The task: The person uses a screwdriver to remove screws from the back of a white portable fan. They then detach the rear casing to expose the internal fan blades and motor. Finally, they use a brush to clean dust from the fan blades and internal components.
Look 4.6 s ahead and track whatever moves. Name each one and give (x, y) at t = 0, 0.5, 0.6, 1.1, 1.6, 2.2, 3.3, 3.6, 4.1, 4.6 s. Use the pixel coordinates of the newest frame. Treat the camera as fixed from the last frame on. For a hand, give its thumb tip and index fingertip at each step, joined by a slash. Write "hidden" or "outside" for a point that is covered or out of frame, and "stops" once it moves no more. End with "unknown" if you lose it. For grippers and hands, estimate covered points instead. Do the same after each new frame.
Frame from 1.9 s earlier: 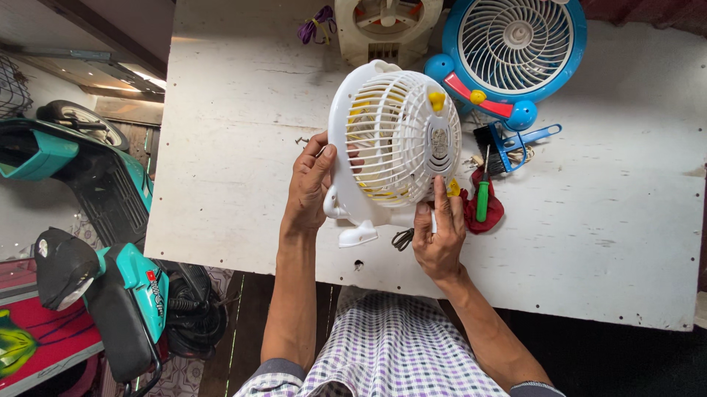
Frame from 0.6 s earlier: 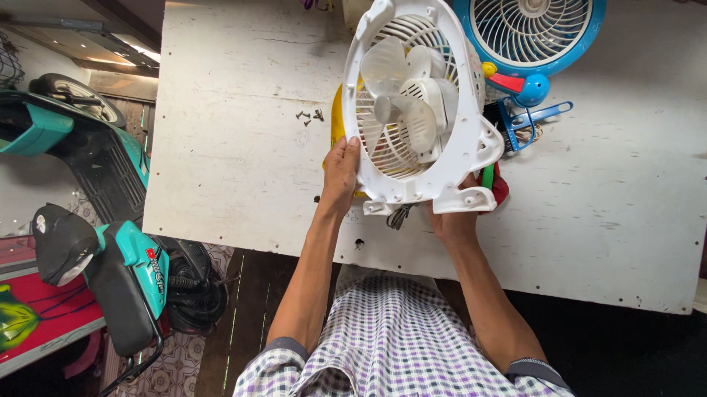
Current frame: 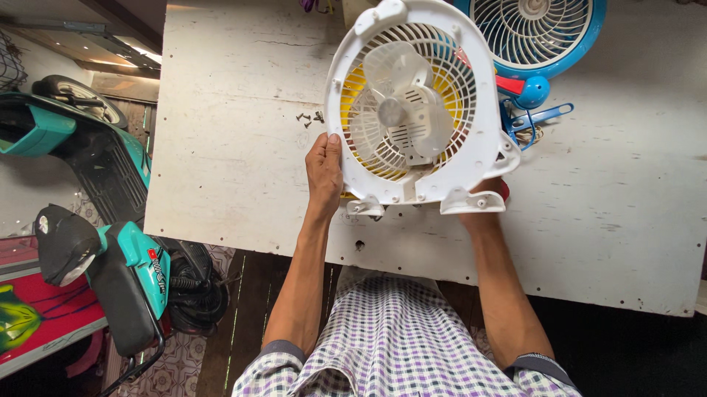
white portable fan with clear blades: (411, 110) (414, 122) (414, 122) (409, 122) (404, 129) stops
green-handled screwdriver: (494, 178) (494, 178) (494, 178) (494, 178) hidden hidden (499, 172) (517, 167) (515, 163) (507, 170)
left hand: (333, 133)/(350, 144) (334, 136)/(347, 142) (334, 136)/(347, 142) (331, 135)/(341, 142) (335, 135)/(342, 141) (336, 143)/(325, 132) (383, 150)/(384, 136) stops
right hand: (469, 165)/(471, 140) (480, 160)/(478, 118) (476, 163)/(478, 121) (470, 155)/(467, 123) (462, 158)/(461, 128) (466, 155)/(473, 130) (481, 184)/(497, 176) (499, 181)/(514, 173) (478, 183)/(502, 171) (511, 159)/(518, 152)

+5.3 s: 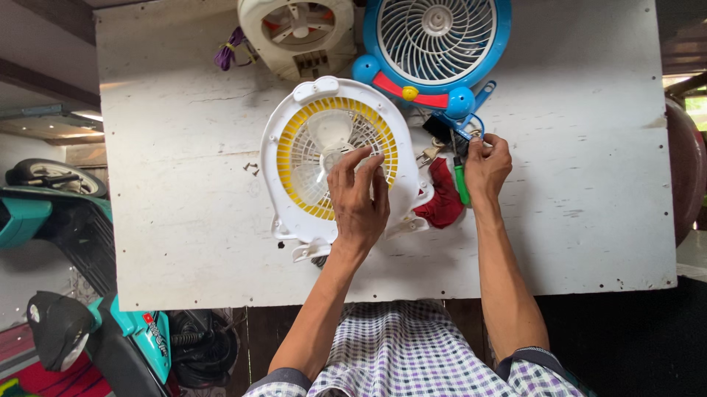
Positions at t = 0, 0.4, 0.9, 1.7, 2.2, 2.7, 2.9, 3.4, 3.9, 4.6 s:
blue brush with black bristles: (462, 121) (463, 124) (480, 117) (463, 127) (384, 154) (362, 144) (360, 139) (355, 129) (345, 129) (360, 125)
left hand: (380, 172)/(380, 156) (419, 158)/(422, 142) (444, 147)/(451, 124) (431, 145)/(426, 113) (350, 159)/(339, 133) (324, 192)/(307, 174) (330, 196)/(314, 181) (333, 198)/(320, 180) (324, 196)/(318, 175) (319, 195)/(314, 174)
right hand: (474, 137)/(483, 137) (479, 137)/(484, 137) (489, 139)/(500, 137) (475, 154)/(491, 155) (386, 169)/(394, 153) (357, 149)/(367, 145) (358, 139)/(370, 138) (350, 132)/(360, 127) (340, 132)/(343, 120) (362, 129)/(365, 123)

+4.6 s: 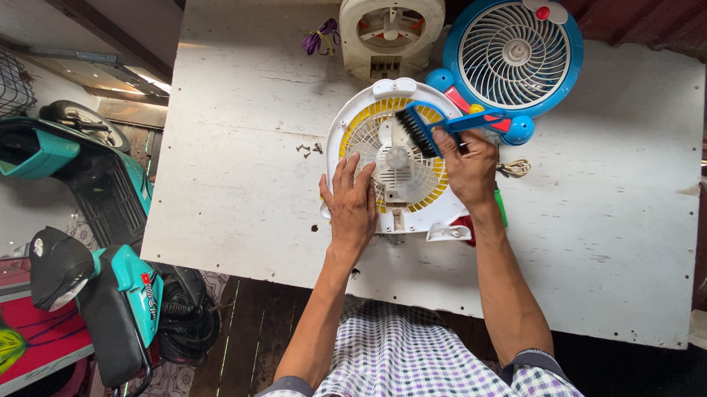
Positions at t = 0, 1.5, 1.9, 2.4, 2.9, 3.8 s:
blue brush with black bristles: (435, 127) (429, 124) (429, 125) (429, 126) (445, 124) (449, 132)
left hand: (371, 185)/(373, 164) (378, 186)/(373, 172) (371, 183)/(369, 170) (365, 180)/(364, 163) (374, 179)/(361, 153) (410, 206)/(372, 152)

